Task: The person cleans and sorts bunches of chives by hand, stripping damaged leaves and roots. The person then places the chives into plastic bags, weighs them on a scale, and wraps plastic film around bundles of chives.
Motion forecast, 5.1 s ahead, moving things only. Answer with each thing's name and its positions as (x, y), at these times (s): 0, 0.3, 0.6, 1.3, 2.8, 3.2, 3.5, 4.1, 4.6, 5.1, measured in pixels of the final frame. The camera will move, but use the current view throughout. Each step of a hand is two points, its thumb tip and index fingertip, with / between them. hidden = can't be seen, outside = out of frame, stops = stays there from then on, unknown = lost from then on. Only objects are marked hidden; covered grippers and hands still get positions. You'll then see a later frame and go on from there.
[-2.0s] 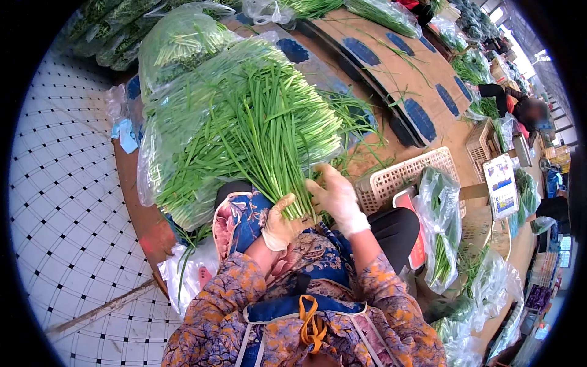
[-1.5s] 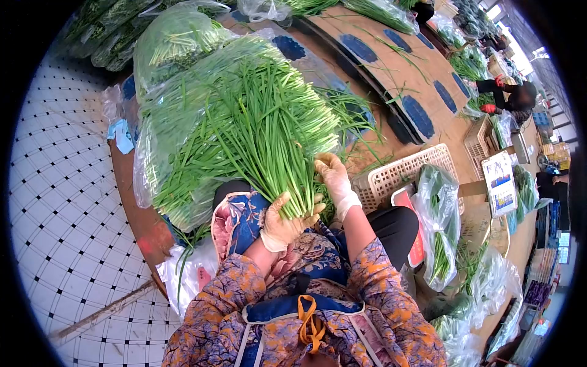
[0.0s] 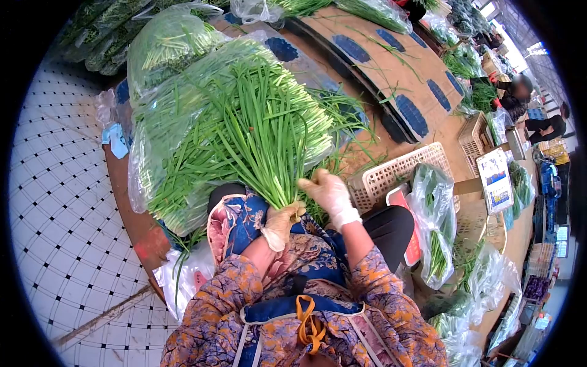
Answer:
left hand: (298, 204)/(299, 199) (292, 201)/(295, 196) (294, 203)/(297, 201) (273, 194)/(288, 184) (281, 194)/(296, 190) (277, 193)/(296, 189) (276, 193)/(289, 185) (287, 196)/(295, 191) (298, 200)/(297, 196) (297, 196)/(298, 190)
right hand: (302, 183)/(318, 183) (301, 186)/(306, 187) (303, 205)/(303, 206) (289, 194)/(292, 183) (420, 191)/(415, 196) (311, 176)/(318, 168) (291, 175)/(297, 173) (343, 197)/(346, 198) (288, 193)/(303, 173) (290, 184)/(296, 185)

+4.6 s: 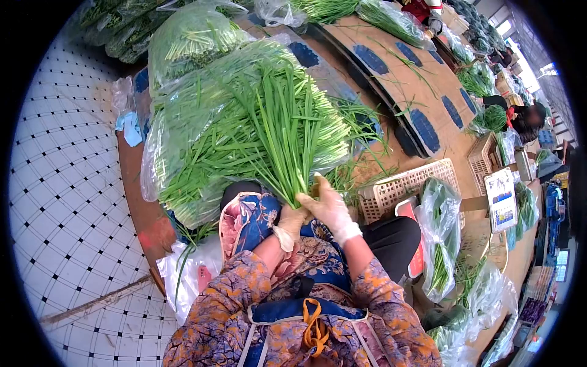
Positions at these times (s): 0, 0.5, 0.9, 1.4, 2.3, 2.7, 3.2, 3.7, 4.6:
left hand: (311, 203)/(311, 199) (311, 199)/(312, 193) (304, 196)/(311, 195) (305, 199)/(314, 194) (302, 193)/(313, 188) (308, 201)/(314, 195) (308, 199)/(311, 193) (300, 198)/(304, 198) (302, 201)/(309, 196)
right hand: (303, 195)/(319, 177) (306, 187)/(311, 188) (311, 195)/(316, 192) (317, 201)/(319, 200) (346, 190)/(341, 190) (326, 195)/(331, 176) (316, 166)/(321, 162) (369, 135)/(373, 140) (325, 173)/(321, 170)

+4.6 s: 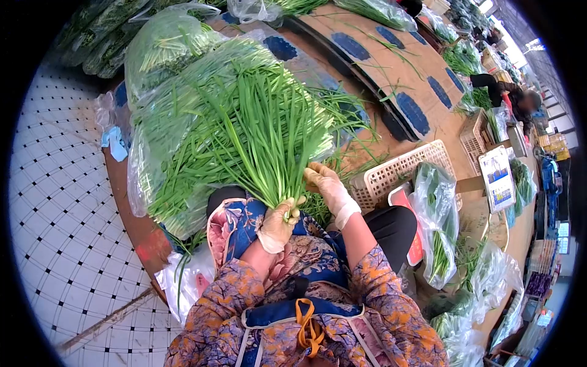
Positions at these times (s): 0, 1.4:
right hand: (309, 170)/(305, 166) (351, 188)/(350, 189)

